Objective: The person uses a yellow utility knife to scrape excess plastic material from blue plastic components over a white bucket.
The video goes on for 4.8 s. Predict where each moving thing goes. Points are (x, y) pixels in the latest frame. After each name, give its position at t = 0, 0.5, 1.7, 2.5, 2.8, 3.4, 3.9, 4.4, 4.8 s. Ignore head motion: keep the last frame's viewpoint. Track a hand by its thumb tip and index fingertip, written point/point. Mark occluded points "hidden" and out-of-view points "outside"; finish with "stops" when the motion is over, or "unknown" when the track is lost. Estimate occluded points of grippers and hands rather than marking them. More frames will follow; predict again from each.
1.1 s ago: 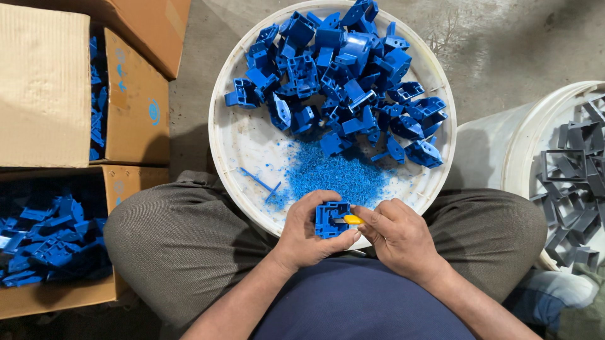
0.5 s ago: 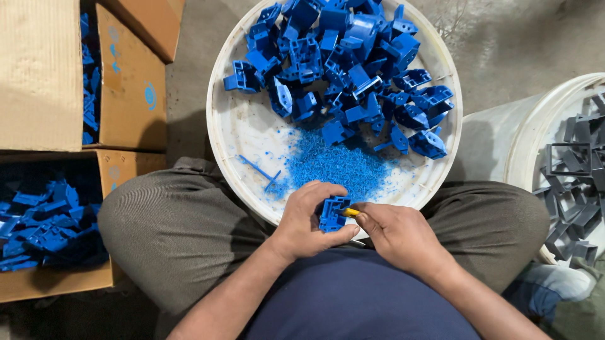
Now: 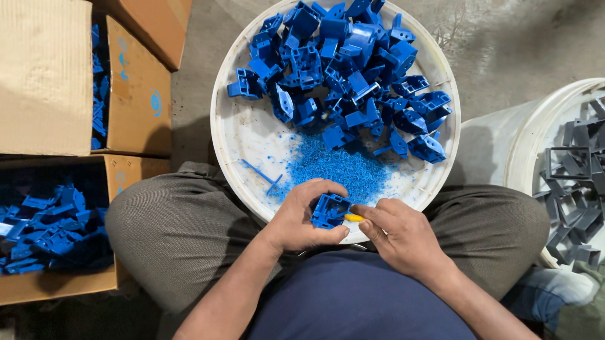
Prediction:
yellow utility knife: (354, 218) (350, 220) (349, 223) (351, 220) (350, 227) (364, 193) (350, 169) (327, 161) (318, 182)
blue plastic housing: (330, 212) (333, 214) (331, 217) (333, 218) (332, 220) (338, 195) (320, 188) (283, 187) (283, 190)
left hand: (343, 231)/(344, 199) (348, 239)/(348, 202) (349, 243)/(347, 205) (351, 244)/(347, 203) (348, 246)/(347, 206) (340, 213)/(333, 177) (321, 202)/(302, 172) (302, 195)/(287, 174) (299, 204)/(290, 183)
right hand: (360, 224)/(354, 210) (357, 228)/(357, 210) (355, 231)/(356, 212) (356, 226)/(358, 220) (357, 232)/(358, 223) (355, 205)/(355, 182) (339, 176)/(332, 172) (331, 169)/(319, 167) (321, 183)/(318, 191)

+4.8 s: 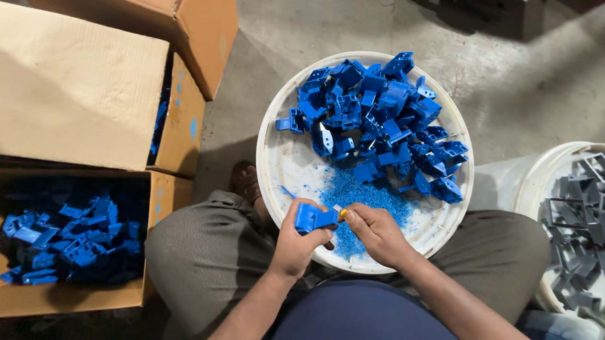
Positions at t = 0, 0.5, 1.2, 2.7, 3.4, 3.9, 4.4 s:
yellow utility knife: (343, 214) (359, 224) (359, 245) (426, 188) (379, 213) hidden hidden
blue plastic housing: (314, 218) (315, 221) (327, 248) hidden hidden hidden hidden
blue plastic component with tab: (420, 183) (420, 183) (420, 183) (420, 183) (353, 206) hidden hidden
left hand: (328, 233)/(320, 212) (331, 234)/(321, 218) (337, 259)/(324, 245) (164, 229)/(132, 214) (361, 229)/(344, 198) (348, 207)/(334, 177) (371, 214)/(355, 187)
right hand: (348, 215)/(341, 223) (360, 232)/(347, 227) (350, 256)/(360, 246) (412, 194)/(421, 179) (371, 226)/(369, 212) unknown

